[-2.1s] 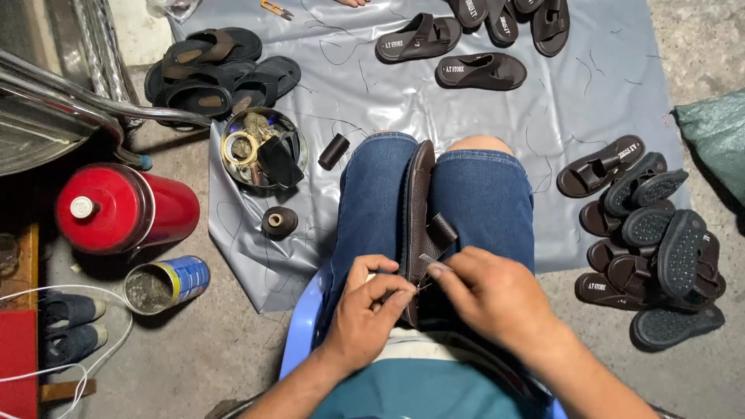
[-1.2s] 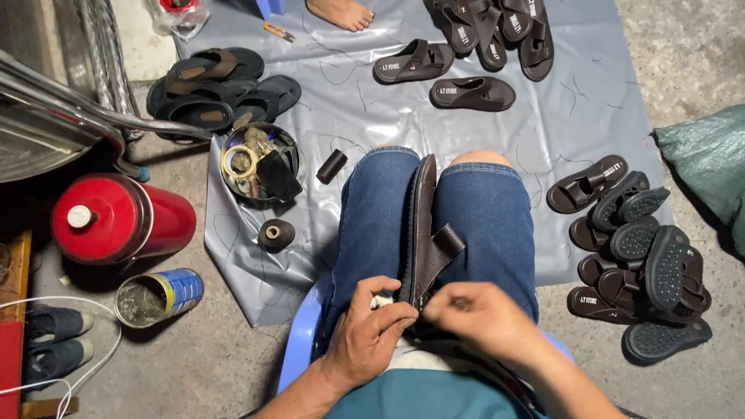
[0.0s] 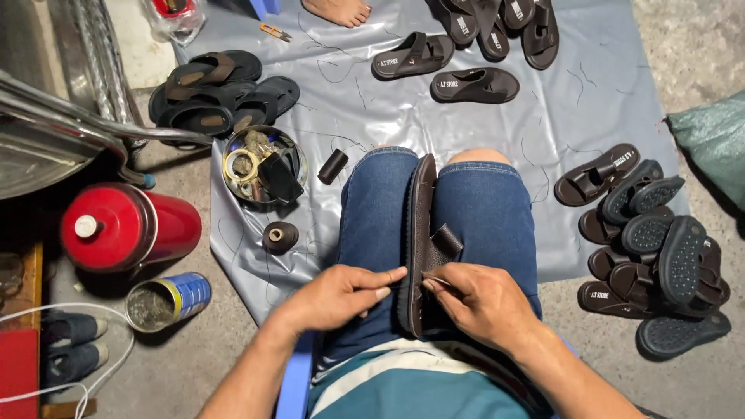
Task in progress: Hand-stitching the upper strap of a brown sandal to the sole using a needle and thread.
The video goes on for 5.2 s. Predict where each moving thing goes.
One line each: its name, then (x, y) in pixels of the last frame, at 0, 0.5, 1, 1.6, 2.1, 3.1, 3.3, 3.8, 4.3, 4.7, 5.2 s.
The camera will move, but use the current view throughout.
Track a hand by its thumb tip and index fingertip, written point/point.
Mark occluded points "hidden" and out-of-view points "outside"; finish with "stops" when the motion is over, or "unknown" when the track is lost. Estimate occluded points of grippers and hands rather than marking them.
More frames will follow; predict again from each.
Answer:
brown leather sandal: (421, 244) (422, 245) (425, 243) (424, 235) (428, 244) (444, 238) (446, 240) (439, 243) (444, 241) (440, 244) (438, 243)
white-handled stitching awl: hidden (347, 264) (385, 296) (384, 293) hidden hidden hidden (401, 286) (403, 282) (405, 279) (387, 269)
metal needle with thread: (440, 283) hidden hidden hidden hidden hidden (491, 272) (453, 281) (466, 277) (479, 273) (476, 282)
left hand: (383, 293)/(401, 271) (396, 298)/(396, 268) (416, 309)/(412, 287) (417, 305)/(415, 286) (377, 317)/(381, 316) (449, 297)/(452, 265) (453, 285)/(454, 281) (434, 301)/(436, 301) (420, 292)/(428, 273) (417, 335)/(426, 344) (401, 289)/(423, 264)
right hand: (430, 292)/(435, 290) (461, 301)/(424, 274) (458, 301)/(426, 274) (443, 292)/(423, 274) (449, 299)/(428, 277) (516, 295)/(477, 266) (482, 296)/(469, 248) (453, 291)/(466, 295) (651, 245)/(654, 215) (461, 272)/(455, 269) (454, 286)/(444, 272)

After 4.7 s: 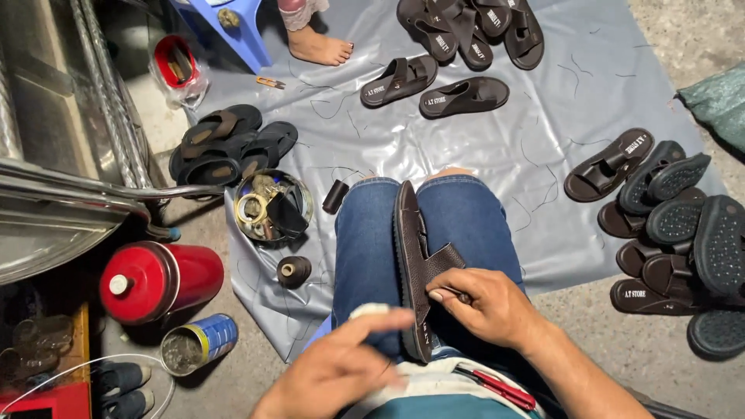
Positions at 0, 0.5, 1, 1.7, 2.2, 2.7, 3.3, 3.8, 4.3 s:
white-handled stitching awl: (370, 312) (359, 303) (350, 295) (393, 317) hidden hidden hidden (381, 308) (373, 306)
left hand: (384, 368)/(395, 376) (382, 318)/(404, 290) (402, 321)/(396, 289) (421, 322)/(414, 300) (393, 326)/(397, 309) (392, 303)/(398, 284) (427, 307)/(429, 285) (412, 314)/(414, 308) (399, 321)/(406, 301)
right hand: (438, 296)/(433, 292) (432, 311)/(424, 297) (459, 308)/(418, 289) (450, 308)/(427, 288) (437, 307)/(421, 288) (434, 306)/(419, 286) (494, 299)/(451, 278) (435, 299)/(451, 300) (680, 168)/(606, 188)

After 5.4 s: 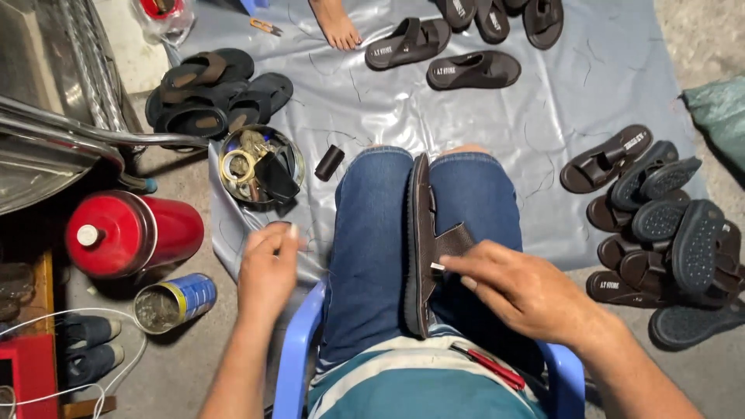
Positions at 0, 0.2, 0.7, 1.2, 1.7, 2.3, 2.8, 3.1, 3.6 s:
white-handled stitching awl: (293, 234) (340, 250) (393, 290) (395, 285) (397, 295) hidden hidden hidden (399, 276)
metal needle with thread: (439, 267) hidden hidden hidden hidden hidden hidden hidden (484, 252)
left hand: (300, 240)/(309, 239) (385, 278)/(387, 253) (423, 299)/(421, 274) (428, 296)/(424, 269) (404, 293)/(408, 293) (397, 275)/(418, 236) (401, 282)/(435, 246) (437, 285)/(437, 241) (431, 268)/(433, 261)
right hand: (471, 284)/(440, 260) (470, 286)/(431, 261) (462, 286)/(432, 261) (442, 273)/(433, 260) (447, 278)/(430, 260) (448, 280)/(428, 257) (478, 287)/(440, 260) (513, 272)/(470, 241) (450, 254)/(444, 251)

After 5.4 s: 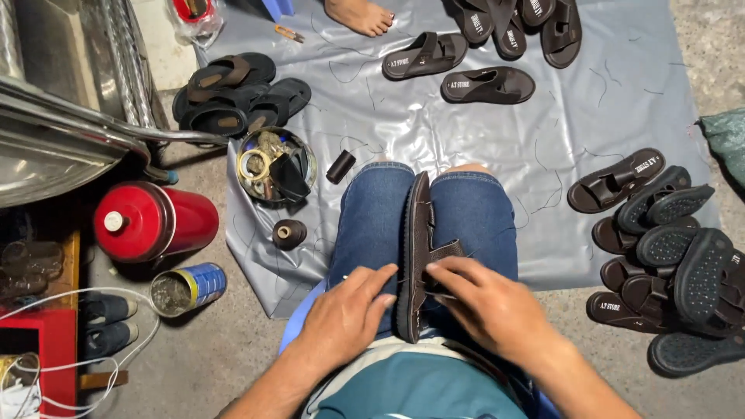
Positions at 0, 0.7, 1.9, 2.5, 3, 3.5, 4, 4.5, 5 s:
white-handled stitching awl: (347, 278) hidden (388, 296) (377, 292) (383, 289) (388, 285) (394, 281) (380, 282) (352, 265)
metal needle with thread: (440, 296) (452, 281) hidden hidden hidden hidden (453, 273) (446, 272) (440, 272)
left hand: (388, 300)/(394, 272) (387, 290)/(405, 272) (416, 302)/(413, 279) (407, 303)/(408, 277) (400, 278)/(409, 268) (411, 289)/(425, 258) (419, 276)/(425, 272) (406, 299)/(412, 290) (385, 302)/(394, 302)
right hand: (451, 302)/(436, 272) (428, 286)/(427, 277) (447, 300)/(423, 269) (434, 285)/(425, 270) (437, 286)/(420, 264) (509, 285)/(467, 255) (444, 282)/(436, 257) (511, 251)/(508, 256) (440, 281)/(434, 271)

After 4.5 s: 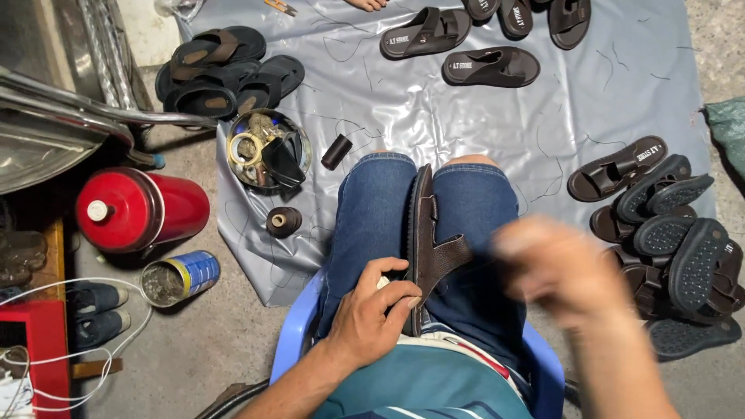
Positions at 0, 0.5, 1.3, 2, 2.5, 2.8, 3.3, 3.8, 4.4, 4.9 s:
white-handled stitching awl: (383, 283) (354, 266) (373, 278) (389, 288) (396, 287) hidden hidden hidden (382, 271) (353, 264)
metal needle with thread: (452, 274) (445, 273) (444, 262) hidden hidden hidden hidden (483, 277) (438, 271) (450, 270)
left hand: (409, 301)/(416, 292) (388, 305)/(397, 304) (330, 246)/(347, 253) (419, 294)/(415, 271) (423, 293)/(421, 268) (376, 285)/(383, 282) (398, 278)/(433, 247) (432, 274)/(438, 264) (412, 288)/(417, 281) (396, 290)/(403, 261)
right hand: (520, 254)/(517, 259) (445, 283)/(439, 272) (447, 279)/(435, 254) (455, 286)/(427, 259) (435, 269)/(439, 264) (442, 278)/(427, 260) (451, 288)/(426, 257) (485, 293)/(463, 246) (435, 279)/(440, 274) unknown

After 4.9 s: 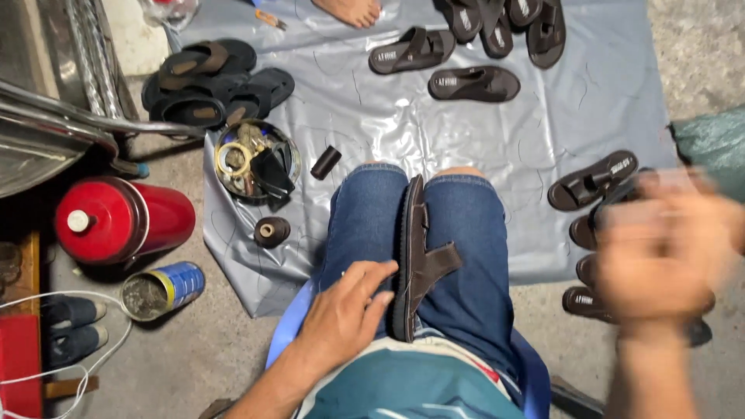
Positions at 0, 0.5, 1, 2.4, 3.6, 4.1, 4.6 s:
white-handled stitching awl: (346, 275) (386, 311) hidden (385, 298) hidden hidden (394, 283)
metal needle with thread: (439, 279) (451, 277) (438, 254) hidden hidden hidden (453, 263)
left hand: (388, 299)/(394, 271) (398, 328)/(407, 307) (337, 265)/(352, 270) (413, 299)/(412, 273) (391, 274)/(390, 244) (402, 287)/(420, 254) (420, 277)/(424, 272)

